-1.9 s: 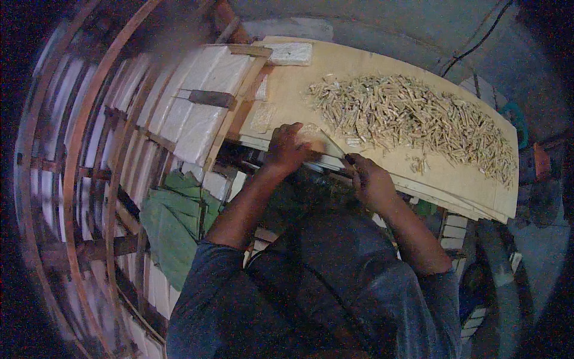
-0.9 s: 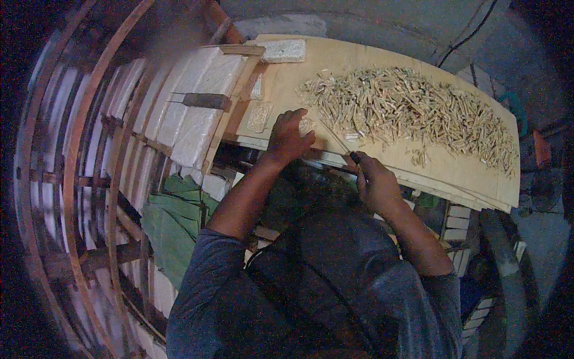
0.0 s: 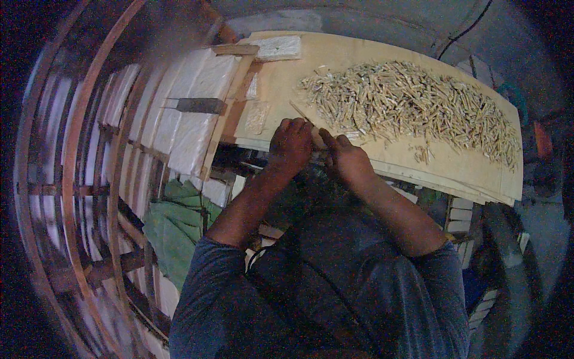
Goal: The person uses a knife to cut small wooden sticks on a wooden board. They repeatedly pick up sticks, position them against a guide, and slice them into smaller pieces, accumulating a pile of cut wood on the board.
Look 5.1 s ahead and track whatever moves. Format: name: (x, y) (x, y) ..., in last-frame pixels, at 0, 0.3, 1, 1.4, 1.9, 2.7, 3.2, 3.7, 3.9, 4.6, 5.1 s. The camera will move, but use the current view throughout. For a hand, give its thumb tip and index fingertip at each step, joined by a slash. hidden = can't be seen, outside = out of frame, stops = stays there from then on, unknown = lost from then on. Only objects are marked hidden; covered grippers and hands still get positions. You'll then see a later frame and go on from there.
knife with black and yellow handle: (313, 125) (336, 149) (311, 128) (311, 129) (308, 128) (305, 129) (309, 136) (324, 147) (308, 136) (323, 149) (312, 145)
right hand: (329, 159)/(325, 132) (350, 180)/(346, 151) (330, 164)/(324, 135) (329, 166)/(324, 137) (328, 160)/(322, 136) (330, 165)/(322, 139) (334, 167)/(320, 141) (345, 179)/(331, 151) (334, 171)/(322, 142) (343, 181)/(335, 159) (339, 179)/(326, 152)

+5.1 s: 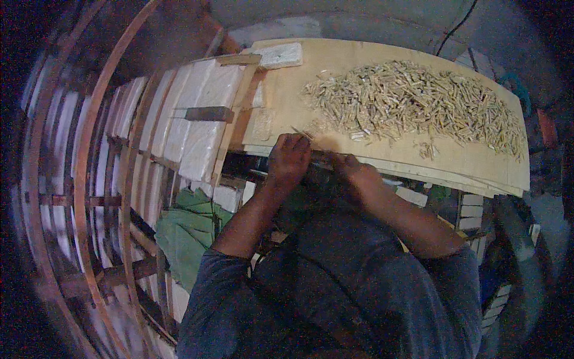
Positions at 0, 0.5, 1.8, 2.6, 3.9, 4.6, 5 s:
knife with black and yellow handle: (318, 148) (307, 141) (338, 124) (448, 155) (478, 211) (491, 225) (490, 238)
left hand: (307, 151)/(308, 143) (304, 153)/(305, 145) (304, 150)/(305, 142) (335, 89)/(336, 83) (403, 93)/(409, 65) (404, 115)/(362, 97) (423, 153)/(440, 140)
right hand: (347, 180)/(332, 154) (333, 177)/(320, 150) (359, 150)/(352, 127) (448, 190)/(455, 168) (474, 236)/(483, 222) (484, 247)/(491, 234) (482, 260)/(489, 248)

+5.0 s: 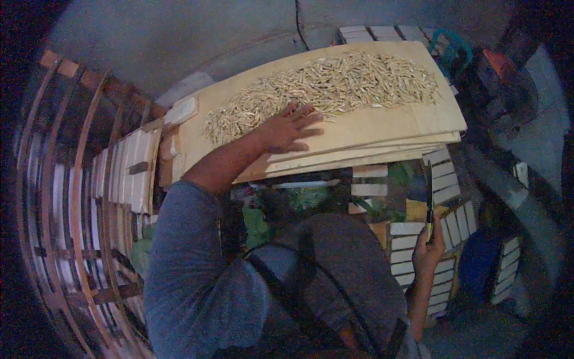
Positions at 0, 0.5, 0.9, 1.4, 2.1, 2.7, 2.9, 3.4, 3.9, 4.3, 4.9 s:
knife with black and yellow handle: (430, 202) (431, 210) (389, 162) (243, 164) (221, 162) (231, 168) (218, 167) (217, 167) (222, 170) (220, 172) (227, 175)
left hand: (307, 145)/(321, 126) (352, 124)/(364, 99) (280, 161)/(262, 129) (216, 172)/(200, 155) (224, 172)/(218, 162) (224, 173)/(221, 167) (220, 171)/(216, 166) (221, 174)/(218, 169) stops
right hand: (427, 229)/(433, 213) (427, 235)/(435, 219) (391, 194)/(398, 174) (264, 179)/(255, 162) (240, 179)/(227, 163) (249, 187)/(236, 169) (239, 183)/(225, 166) (239, 184)/(225, 168) (245, 187)/(229, 171) (242, 191)/(226, 172) (251, 192)/(234, 173)

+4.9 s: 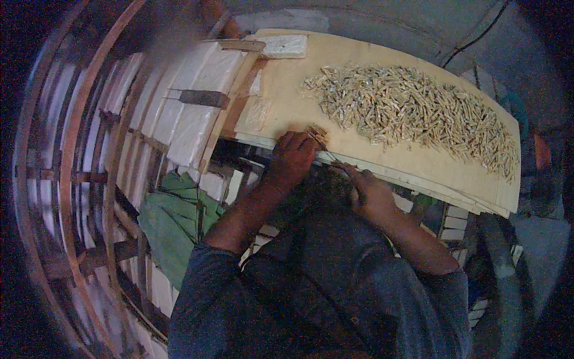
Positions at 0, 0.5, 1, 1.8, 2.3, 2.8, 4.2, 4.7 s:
knife with black and yellow handle: (333, 157) (333, 159) (366, 127) (337, 115) (341, 141) (341, 140) (317, 127) (317, 131)
small pale speckled block: (257, 113) (257, 113) (257, 113) (256, 110) (302, 133) (305, 130) hidden hidden
left hand: (311, 152)/(311, 145) (311, 151)/(311, 145) (324, 135)/(317, 113) (266, 115)/(249, 102) (307, 143)/(298, 124) (312, 141)/(303, 119) (312, 138)/(312, 130) (310, 139)/(309, 132)
right hand: (354, 190)/(345, 160) (351, 190)/(344, 163) (381, 163)/(379, 140) (347, 144)/(349, 119) (358, 165)/(354, 149) (355, 165)/(353, 146) (338, 162)/(330, 136) (338, 164)/(330, 139)

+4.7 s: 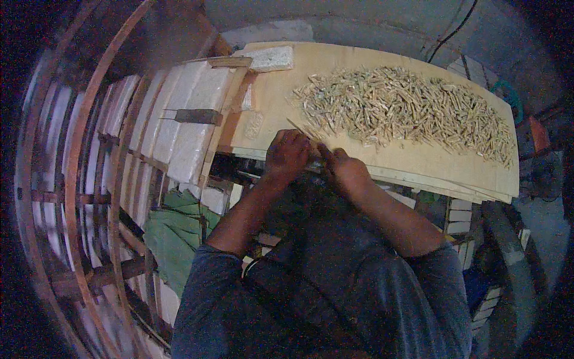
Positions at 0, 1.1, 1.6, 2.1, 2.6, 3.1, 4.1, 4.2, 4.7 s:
knife with black and yellow handle: (311, 138) (317, 147) (304, 137) (308, 144) (319, 155) (321, 159) (300, 146) (305, 152) (314, 158)
left hand: (304, 147)/(303, 140) (305, 150)/(305, 143) (303, 151)/(302, 144) (300, 153)/(300, 146) (298, 153)/(298, 147) (299, 154)/(298, 147) (296, 156)/(297, 151) stops
right hand: (334, 169)/(324, 146) (339, 178)/(331, 152) (331, 174)/(321, 146) (332, 178)/(321, 150) (337, 184)/(323, 157) (342, 188)/(328, 160) (327, 182)/(315, 154) (328, 183)/(313, 155) (336, 188)/(326, 163)

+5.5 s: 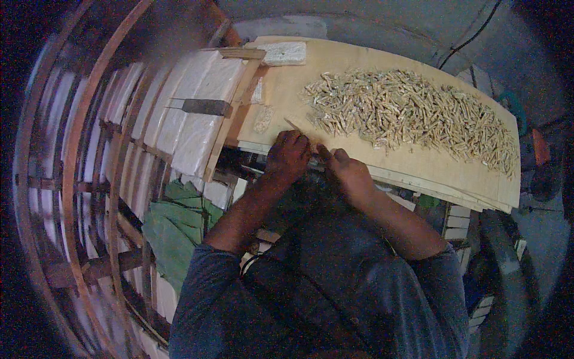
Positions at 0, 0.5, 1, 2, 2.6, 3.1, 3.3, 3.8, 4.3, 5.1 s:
knife with black and yellow handle: (310, 139) (309, 139) (313, 146) (324, 158) (325, 154) (324, 160) (327, 155) (352, 138) (330, 135) (331, 147)
small pale speckled block: (263, 118) (263, 118) (263, 118) (263, 118) (263, 118) (263, 118) (263, 118) (263, 118) (264, 118) (294, 132)
left hand: (308, 150)/(306, 140) (307, 153)/(309, 143) (304, 152)/(303, 143) (300, 154)/(302, 148) (298, 154)/(300, 147) (299, 156)/(301, 146) (300, 150)/(300, 140) (301, 133)/(298, 124) (275, 126)/(258, 112) (294, 141)/(292, 121)
right hand: (334, 173)/(323, 146) (333, 172)/(321, 146) (336, 179)/(325, 154) (344, 190)/(335, 163) (348, 189)/(338, 165) (341, 192)/(332, 163) (350, 182)/(341, 156) (369, 169)/(363, 146) (344, 163)/(340, 140) (354, 172)/(343, 150)

